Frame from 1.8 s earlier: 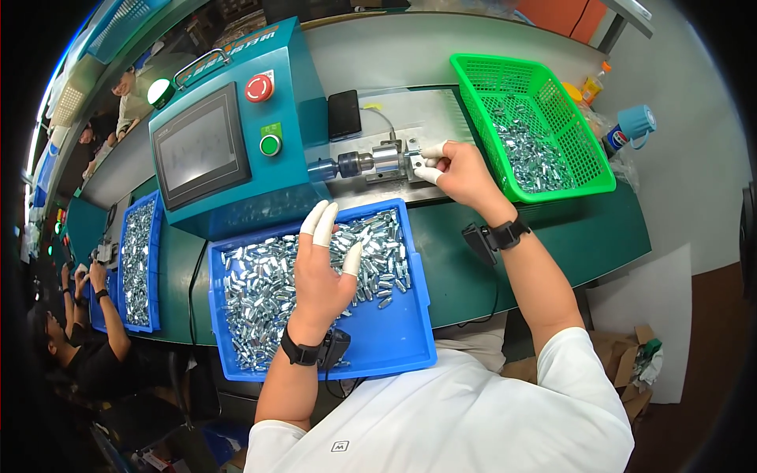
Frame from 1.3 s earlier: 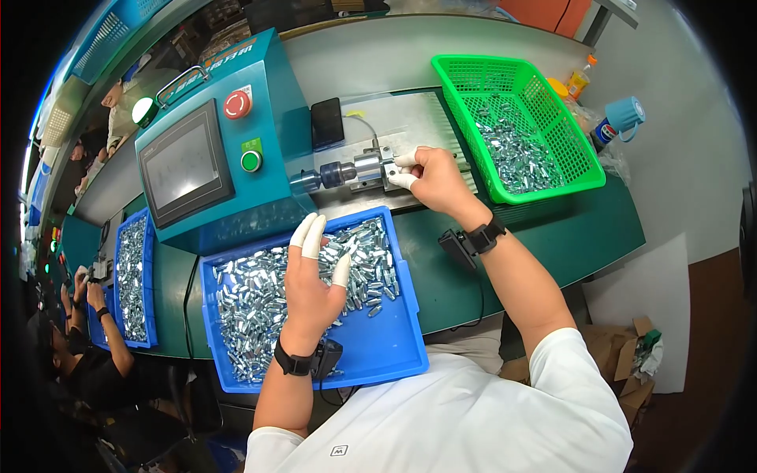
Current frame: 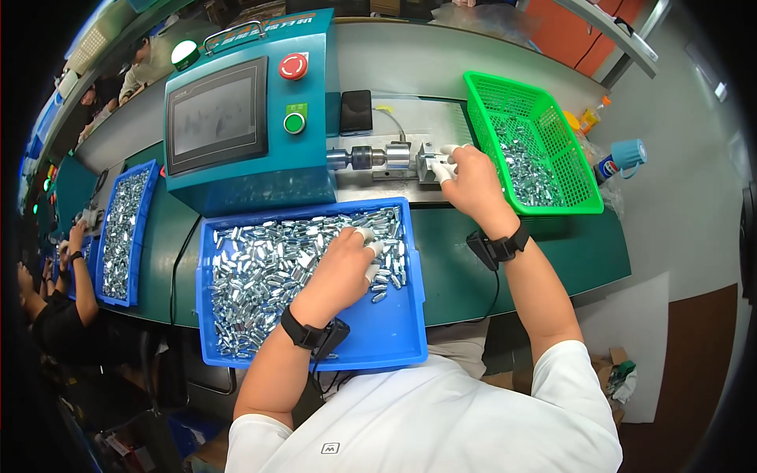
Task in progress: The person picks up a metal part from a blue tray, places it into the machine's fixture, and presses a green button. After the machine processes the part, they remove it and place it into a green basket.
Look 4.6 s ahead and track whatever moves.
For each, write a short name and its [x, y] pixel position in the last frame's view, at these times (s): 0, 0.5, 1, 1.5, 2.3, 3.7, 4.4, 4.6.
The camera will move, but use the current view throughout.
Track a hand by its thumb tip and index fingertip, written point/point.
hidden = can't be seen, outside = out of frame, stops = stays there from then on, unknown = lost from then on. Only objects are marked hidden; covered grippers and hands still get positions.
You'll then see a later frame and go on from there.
sliding metal fixture block: [434, 164] [437, 169] [437, 169] [437, 169] [437, 169] [415, 164] stops
small silver metal part: hidden hidden hidden [379, 234] [375, 249] hidden hidden hidden
left hand: [374, 270]/[381, 248] [379, 265]/[380, 242] [380, 251]/[381, 235] [380, 238]/[375, 231] [374, 250]/[371, 243] [378, 249]/[388, 231] unknown
right hand: [430, 167]/[435, 152] [460, 147]/[466, 129] [501, 161]/[513, 163] [501, 164]/[511, 160] [440, 160]/[447, 131] [412, 173]/[408, 161] stops

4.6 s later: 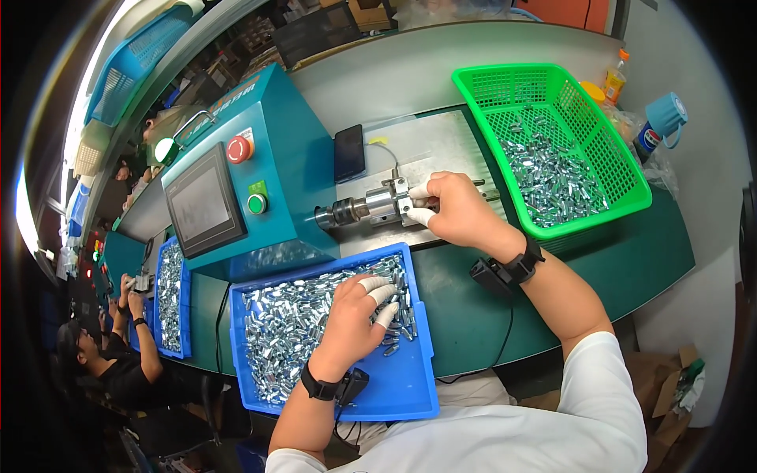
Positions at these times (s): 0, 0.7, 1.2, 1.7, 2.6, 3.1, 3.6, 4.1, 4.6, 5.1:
sliding metal fixture block: [413, 202] [419, 202] [439, 198] [439, 198] [429, 198] [431, 201] [413, 203] [410, 203] [410, 202] [428, 197]
small silver metal part: hidden hidden hidden hidden [386, 281] [414, 193] hidden hidden hidden hidden
left hand: [393, 308]/[395, 291] [399, 313]/[402, 291] [402, 315]/[404, 293] [394, 312]/[401, 291] [384, 285]/[385, 276] [406, 196]/[413, 186] [390, 288]/[396, 271] [395, 309]/[397, 290] [399, 322]/[404, 296] [395, 330]/[402, 306]
right hand: [411, 215]/[411, 200] [415, 216]/[412, 193] [467, 131]/[487, 97] [476, 124]/[489, 95] [430, 202]/[438, 192] [440, 209]/[444, 203] [436, 217]/[429, 211] [437, 216]/[419, 208] [431, 213]/[422, 207] [429, 203]/[432, 191]

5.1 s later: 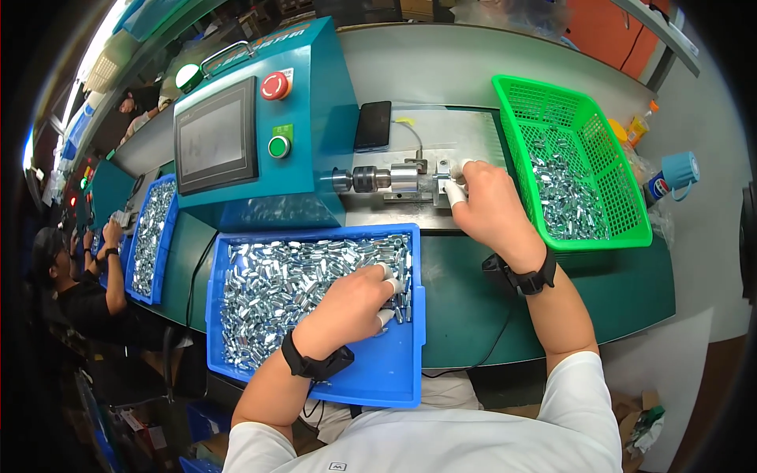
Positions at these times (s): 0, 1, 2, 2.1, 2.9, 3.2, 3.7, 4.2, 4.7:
sliding metal fixture block: [450, 186] [460, 192] [453, 185] [451, 184] [433, 186] [432, 185] [431, 185] [442, 184] [444, 184]
left hand: [385, 313]/[397, 289] [374, 301]/[384, 288] [415, 186]/[425, 177] [417, 182]/[431, 173] [381, 283]/[391, 266] [383, 288]/[391, 273] [370, 285]/[375, 263] [353, 281]/[350, 251] [369, 294]/[367, 256]
right hand: [448, 191]/[453, 181] [500, 170]/[510, 152] [465, 194]/[472, 190] [466, 195]/[471, 191] [450, 204]/[442, 196] [439, 198]/[436, 190] [435, 197]/[435, 189] [443, 198]/[452, 189] [443, 203]/[437, 175]

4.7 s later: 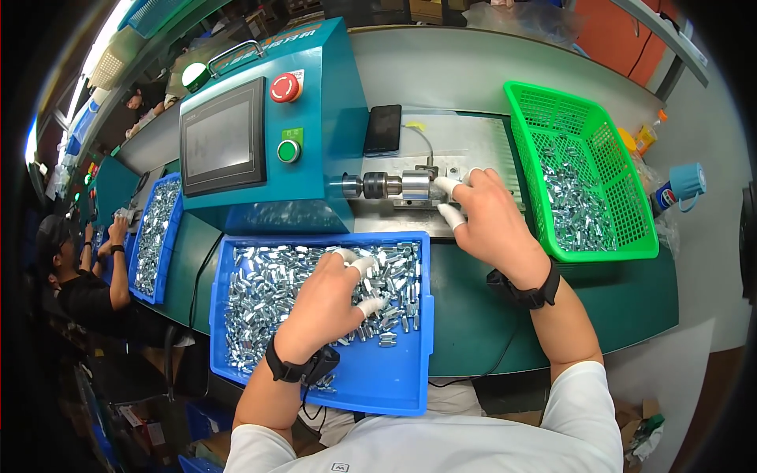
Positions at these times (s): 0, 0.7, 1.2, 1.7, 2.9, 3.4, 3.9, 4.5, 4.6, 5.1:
sliding metal fixture block: [453, 193] [464, 200] [464, 200] [469, 196] [443, 193] [440, 193] [441, 192] [452, 193] [453, 192] [467, 197]
small silver metal part: hidden hidden [375, 274] [403, 242] hidden hidden hidden hidden hidden hidden
left hand: [375, 301]/[373, 262] [367, 306]/[374, 277] [369, 283]/[376, 266] [393, 247]/[400, 235] [392, 290]/[399, 274] [395, 298]/[401, 280] [391, 296]/[405, 279] [384, 289]/[396, 276] [386, 290]/[396, 276] [371, 290]/[385, 268]
right hand: [452, 211]/[445, 182] [515, 177]/[528, 161] [474, 195]/[482, 179] [478, 206]/[485, 202] [461, 212]/[453, 208] [461, 213]/[453, 210] [455, 209]/[453, 206] [449, 207]/[452, 191] [447, 208]/[445, 186] [537, 167]/[549, 162]

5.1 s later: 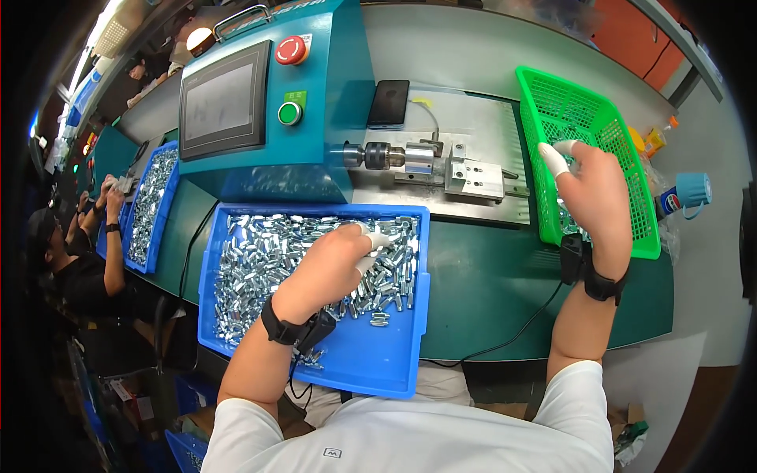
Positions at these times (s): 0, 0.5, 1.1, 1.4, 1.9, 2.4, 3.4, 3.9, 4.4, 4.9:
sliding metal fixture block: [474, 177] [471, 175] [463, 174] [445, 172] [441, 172] [440, 170] [470, 169] [475, 178] stops
small silver metal part: hidden [413, 217] [452, 167] hidden hidden hidden hidden hidden hidden hidden
left hand: [368, 265]/[384, 244] [406, 225]/[419, 210] [434, 163]/[451, 157] [397, 237]/[413, 221] [394, 281]/[405, 267] [393, 286]/[406, 267] [393, 287]/[409, 272] [403, 298]/[415, 274] [408, 293]/[418, 267] [386, 330]/[410, 302]
right hand: [549, 154]/[561, 150] [498, 179]/[503, 170] [485, 192]/[484, 185] [466, 194]/[460, 187] [468, 195]/[460, 190] [464, 193]/[456, 186] [458, 183]/[459, 156] [502, 146]/[505, 121] [560, 152]/[560, 133] [561, 169]/[554, 146]

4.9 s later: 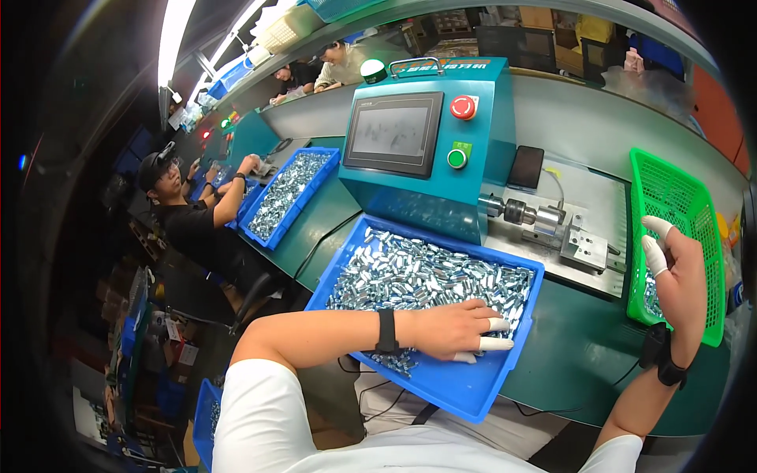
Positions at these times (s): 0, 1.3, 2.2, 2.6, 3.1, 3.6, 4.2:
left hand: [475, 361]/[504, 342] [455, 322]/[474, 313] [409, 318]/[429, 319] [394, 358]/[416, 358] [382, 360]/[413, 364] [369, 355]/[400, 358] [364, 345]/[391, 352]
right hand: [650, 244]/[648, 224] [638, 260]/[636, 231] [637, 264]/[636, 234] [630, 270]/[629, 235] [623, 272]/[622, 239] [620, 270]/[619, 239] [617, 272]/[617, 241]

